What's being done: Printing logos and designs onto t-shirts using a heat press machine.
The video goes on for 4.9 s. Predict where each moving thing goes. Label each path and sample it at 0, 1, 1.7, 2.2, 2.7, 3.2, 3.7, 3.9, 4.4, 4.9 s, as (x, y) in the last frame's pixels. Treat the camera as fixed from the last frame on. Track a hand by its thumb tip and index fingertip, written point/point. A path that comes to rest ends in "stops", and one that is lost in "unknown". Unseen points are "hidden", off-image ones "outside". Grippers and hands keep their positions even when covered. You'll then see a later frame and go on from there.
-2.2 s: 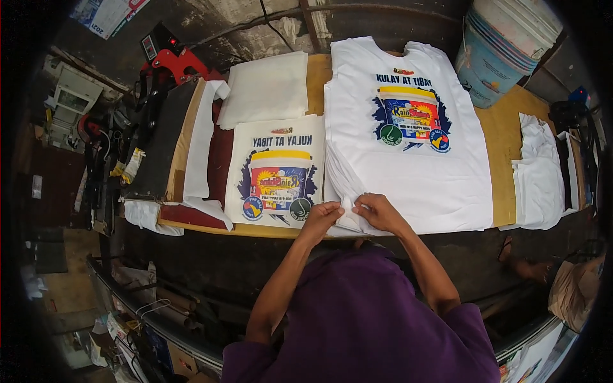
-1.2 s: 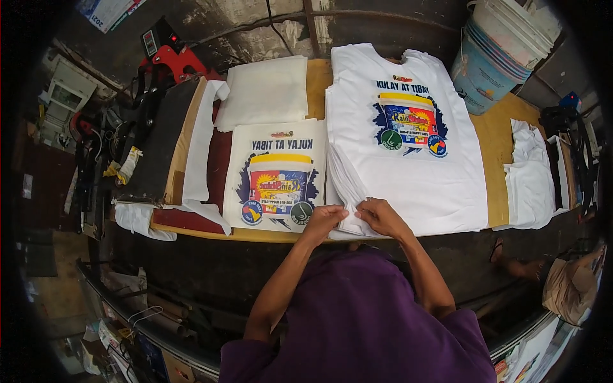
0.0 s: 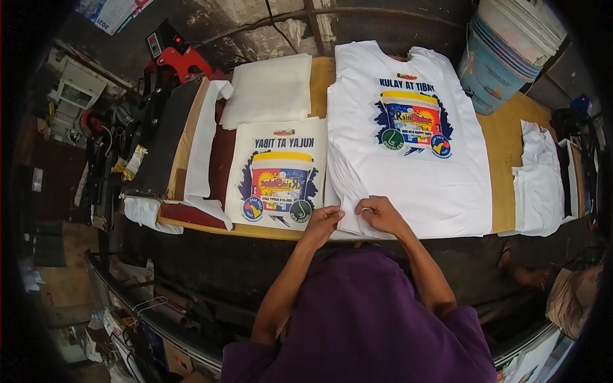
bundle of printed white t-shirts: (410, 144) (410, 143) (410, 142) (409, 143) (414, 142) (422, 136) (435, 82) (485, 92) (483, 251) (446, 382)
left hand: (343, 214)/(345, 212) (342, 214)/(345, 208) (342, 209)/(347, 206) (341, 211)/(345, 208) (331, 220)/(329, 213) (379, 169)/(376, 160) (318, 42)/(326, 38) (247, 61)/(268, 44) (119, 32)/outside (163, 241)/(174, 209)
right hand: (359, 214)/(359, 211) (360, 212)/(359, 209) (354, 214)/(358, 210) (357, 214)/(357, 211) (370, 209)/(368, 204) (449, 232)/(456, 199) (520, 124)/(521, 106) (570, 152)/(580, 142) unknown

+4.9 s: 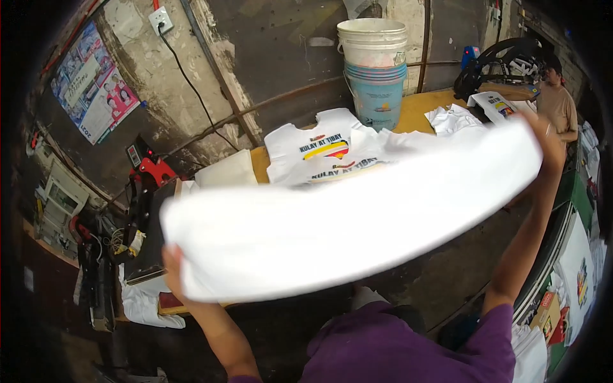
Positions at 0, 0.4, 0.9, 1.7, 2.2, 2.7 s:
bundle of printed white t-shirts: (345, 225) (353, 226) (343, 190) (343, 186) (336, 174) (267, 313)
left hand: (173, 248)/(177, 234) (263, 270)/(263, 259) (295, 214)/(302, 218) (302, 206)/(290, 207) (286, 184)/(275, 183) outside
right hand: (521, 143)/(522, 113) (461, 194)/(450, 184) (367, 183)/(363, 171) (369, 223)/(359, 237) (416, 158)/(411, 160) (263, 176)/(251, 166)

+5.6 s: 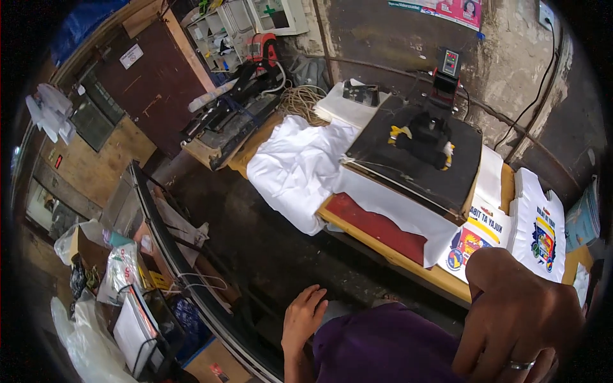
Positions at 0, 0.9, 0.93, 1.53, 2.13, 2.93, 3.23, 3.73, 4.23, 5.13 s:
left hand: (325, 302)/(324, 291) (321, 242)/(324, 234) (320, 238)/(323, 231) (304, 212)/(299, 189) (312, 212)/(305, 190) (313, 212)/(306, 190) unknown

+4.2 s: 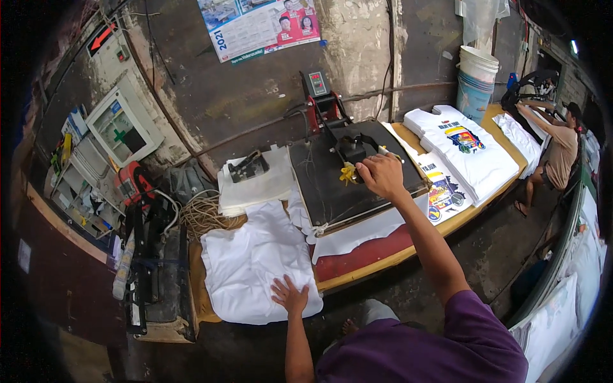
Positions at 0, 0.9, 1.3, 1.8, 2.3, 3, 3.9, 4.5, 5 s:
black heat press lid with lever handle: (352, 172) (353, 167) (353, 170) (340, 171) (346, 166) (355, 152) (355, 139) stops
white transfer paper sheet: hidden hidden hidden hidden hidden (371, 187) (371, 187) (481, 135) (404, 119)
left hand: (308, 288)/(284, 277) (392, 228)/(384, 206) (399, 241)/(403, 212) (396, 199)/(390, 181) (398, 184)/(384, 167) (245, 156)/(244, 149) (364, 234)/(363, 228) (437, 229)/(437, 224) (428, 234)/(426, 231)
right hand: (360, 166)/(368, 172) (361, 172)/(371, 177) (365, 168)/(373, 172) (363, 178)/(367, 171) (366, 176)/(364, 162) (327, 22)/(319, 6) (412, 211)/(404, 226) (493, 122)/(492, 122) (421, 139)/(423, 136)

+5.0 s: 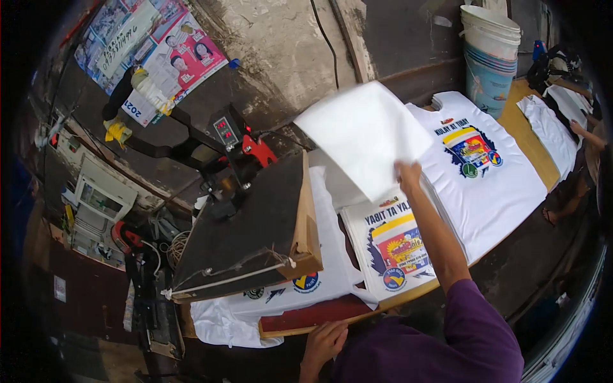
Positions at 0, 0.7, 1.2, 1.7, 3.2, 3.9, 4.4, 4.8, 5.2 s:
white transfer paper sheet: (364, 139) (355, 167) stops
white t-shirt with paint bucket print: (302, 282) (302, 282) (301, 271) (341, 297) (509, 108) (471, 153) (485, 166) (477, 176) (470, 168)
left hand: (346, 331)/(345, 326) (292, 338)/(288, 331) (232, 308)/(245, 303) (242, 361)/(234, 333) (468, 138)/(436, 109) (440, 218)/(437, 211) (451, 233)/(443, 214) (451, 261)/(443, 239) (451, 295)/(442, 276)
right hand: (393, 162)/(398, 157) (349, 198)/(350, 201) (373, 274)/(364, 270) (471, 262)/(458, 254) (558, 78)/(550, 62) (518, 165)/(516, 161) (534, 165)/(529, 156) (535, 189)/(529, 175) (508, 203)/(508, 188)

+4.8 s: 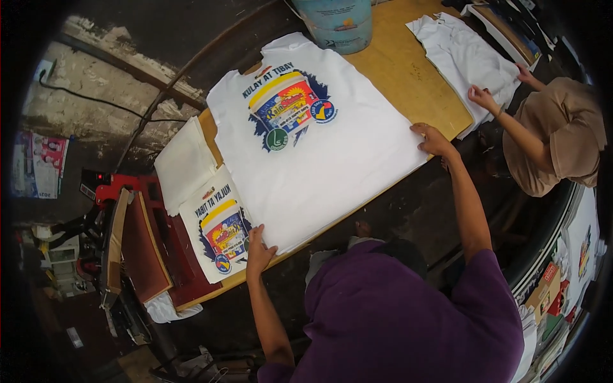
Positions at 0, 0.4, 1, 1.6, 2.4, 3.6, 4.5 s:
white t-shirt with paint bucket print: (306, 144) (286, 143) stops
plain white t-shirt: (165, 308) (165, 308) (165, 308) (165, 308) (170, 329) (151, 365) (178, 341)
left hand: (274, 248)/(262, 226) (271, 284)/(256, 268) (259, 344)/(249, 337) (198, 324)/(195, 320) (172, 332)/(173, 330) outside (157, 304)/(157, 302)
right hand: (421, 146)/(411, 127) (349, 179)/(345, 160) (282, 229)/(274, 214) (279, 225)/(276, 209) (182, 338)/(172, 331) (146, 360)/(133, 356) (187, 329)/(189, 325)

